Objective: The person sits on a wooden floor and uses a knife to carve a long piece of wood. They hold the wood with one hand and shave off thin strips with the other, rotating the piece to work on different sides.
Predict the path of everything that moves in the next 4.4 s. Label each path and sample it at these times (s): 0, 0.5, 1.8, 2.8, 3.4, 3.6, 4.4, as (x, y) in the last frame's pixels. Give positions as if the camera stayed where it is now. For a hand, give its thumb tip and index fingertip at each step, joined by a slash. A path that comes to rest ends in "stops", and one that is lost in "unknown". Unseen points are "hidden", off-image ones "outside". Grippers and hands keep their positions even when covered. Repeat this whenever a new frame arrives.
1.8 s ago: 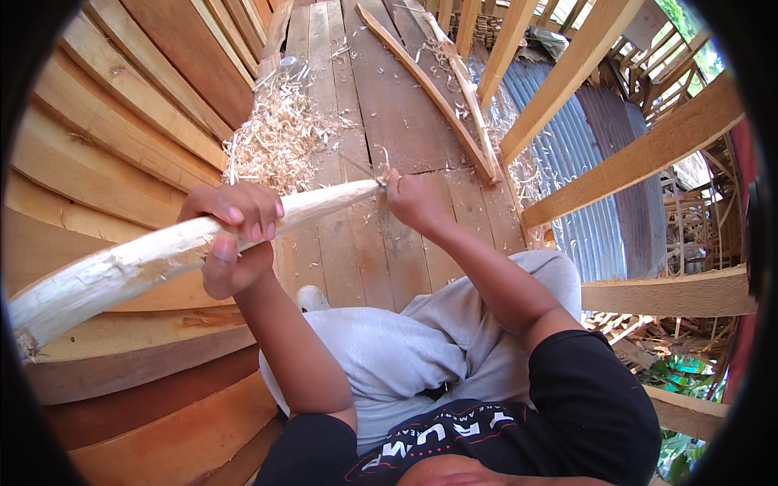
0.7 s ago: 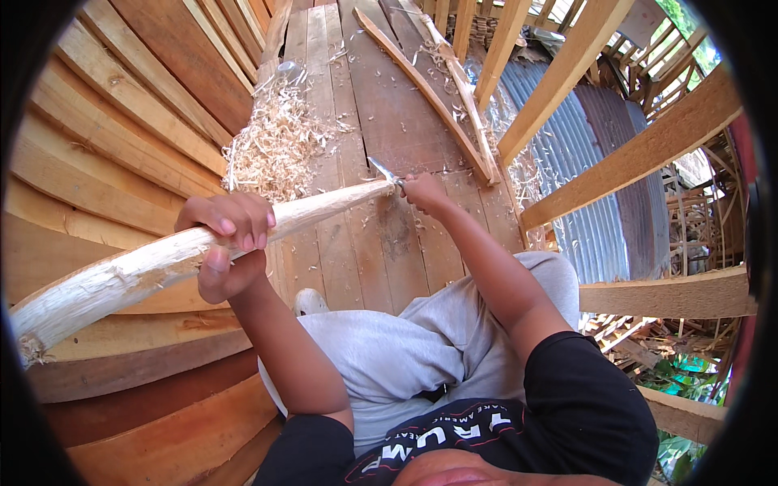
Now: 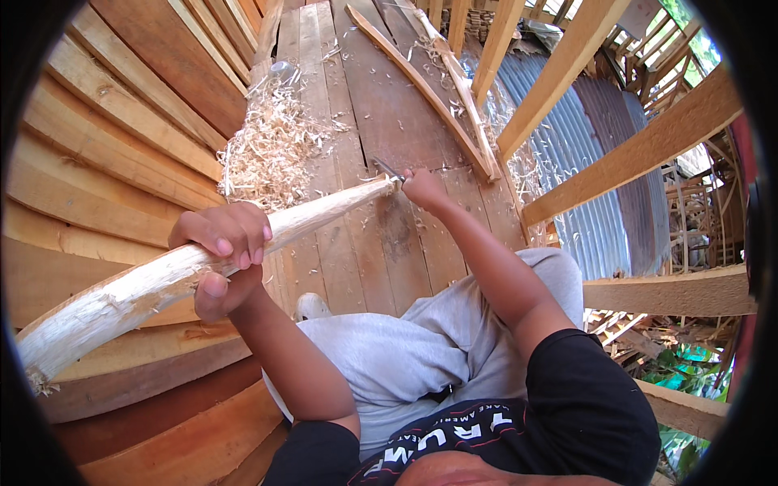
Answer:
long pale debarked wooden stick: (201, 260) (205, 267) (233, 276) (166, 306) (185, 301) (198, 279) (209, 242)
small steel-bladed knife: (394, 174) (392, 177) (396, 172) (407, 164) (394, 167) (390, 162) (409, 141)
left hand: (213, 284)/(218, 246) (216, 299)/(218, 255) (249, 321)/(243, 276) (253, 307)/(253, 277) (256, 311)/(249, 280) (240, 296)/(238, 255) (197, 222)/(197, 215)
right hand: (406, 171)/(411, 181) (408, 178)/(414, 184) (411, 187)/(415, 184) (410, 177)/(414, 176) (385, 178)/(402, 188) (387, 181)/(395, 181) (405, 161)/(412, 167)

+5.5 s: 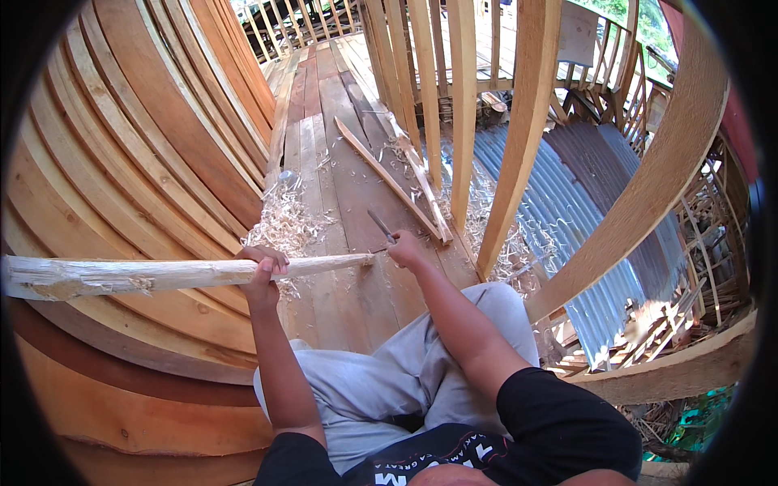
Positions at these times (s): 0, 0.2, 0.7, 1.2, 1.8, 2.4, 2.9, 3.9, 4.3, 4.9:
long pale debarked wooden stick: (213, 272) (209, 267) (193, 268) (193, 269) (196, 279) (197, 280) (196, 283) (215, 277) (219, 279) (221, 272)
small steel-bladed knife: (384, 228) (391, 228) (384, 234) (387, 231) (387, 243) (389, 242) (387, 244) (363, 255) (352, 254) (349, 251)
left hand: (268, 260)/(265, 265) (273, 253)/(269, 262) (268, 255)/(264, 262) (264, 254)/(262, 261) (253, 261)/(253, 268) (255, 264)/(256, 270) (256, 268)/(255, 271) (249, 261)/(252, 269) (245, 264)/(250, 271) (231, 256)/(241, 264)
right hand: (388, 240)/(390, 242) (396, 243)/(398, 244) (389, 251)/(392, 247) (395, 247)/(396, 245) (400, 257)/(402, 258) (401, 258)/(405, 258) (401, 261)/(404, 260) (377, 264)/(381, 263) (362, 263)/(366, 264) (357, 260)/(363, 276)

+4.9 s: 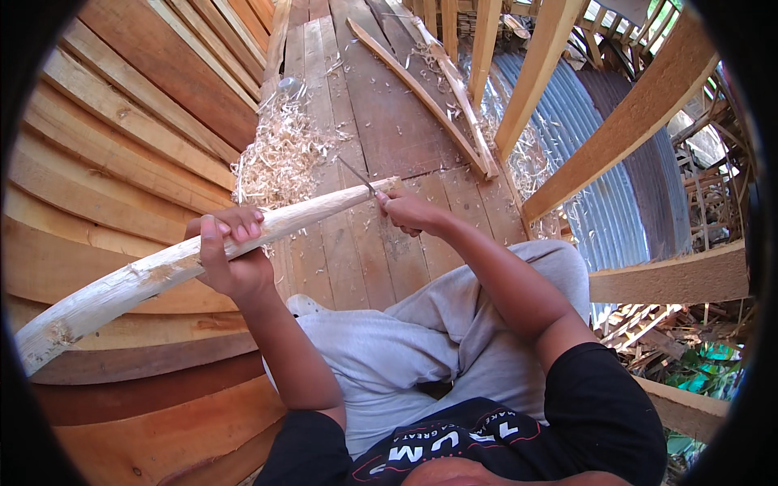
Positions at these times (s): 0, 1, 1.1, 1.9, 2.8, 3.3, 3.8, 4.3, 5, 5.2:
long pale debarked wooden stick: (192, 255) (182, 250) (183, 249) (179, 253) (176, 254) (153, 263) (133, 236) (134, 233) (187, 241) (184, 249)
small steel-bladed knife: (367, 185) (355, 196) (363, 196) (339, 200) (360, 194) (343, 200) (388, 197) (368, 196) (392, 193) (360, 199)
left hand: (204, 227)/(220, 235) (194, 223)/(209, 232) (194, 224)/(208, 232) (189, 223)/(202, 227) (188, 223)/(203, 230) (200, 220)/(204, 227) (219, 196)/(214, 204) (214, 196)/(211, 204) (198, 211)/(209, 222) (187, 221)/(203, 227)
right hand: (378, 196)/(385, 216) (376, 204)/(385, 217) (379, 205)/(387, 217) (360, 199)/(371, 215) (375, 200)/(384, 213) (360, 206)/(370, 214) (396, 201)/(407, 216) (375, 203)/(385, 207) (403, 202)/(410, 215) (373, 204)/(384, 220)

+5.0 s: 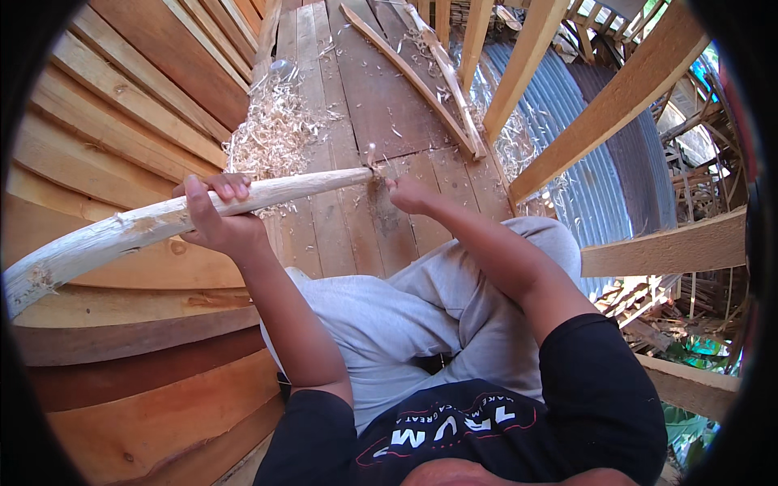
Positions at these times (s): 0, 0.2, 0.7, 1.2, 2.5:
small steel-bladed knife: (376, 174) (345, 178) (365, 179) (347, 171) (372, 175)
right hand: (386, 182)/(394, 195) (357, 183)/(369, 199) (368, 184)/(378, 193) (359, 180)/(370, 190) (380, 183)/(394, 190)

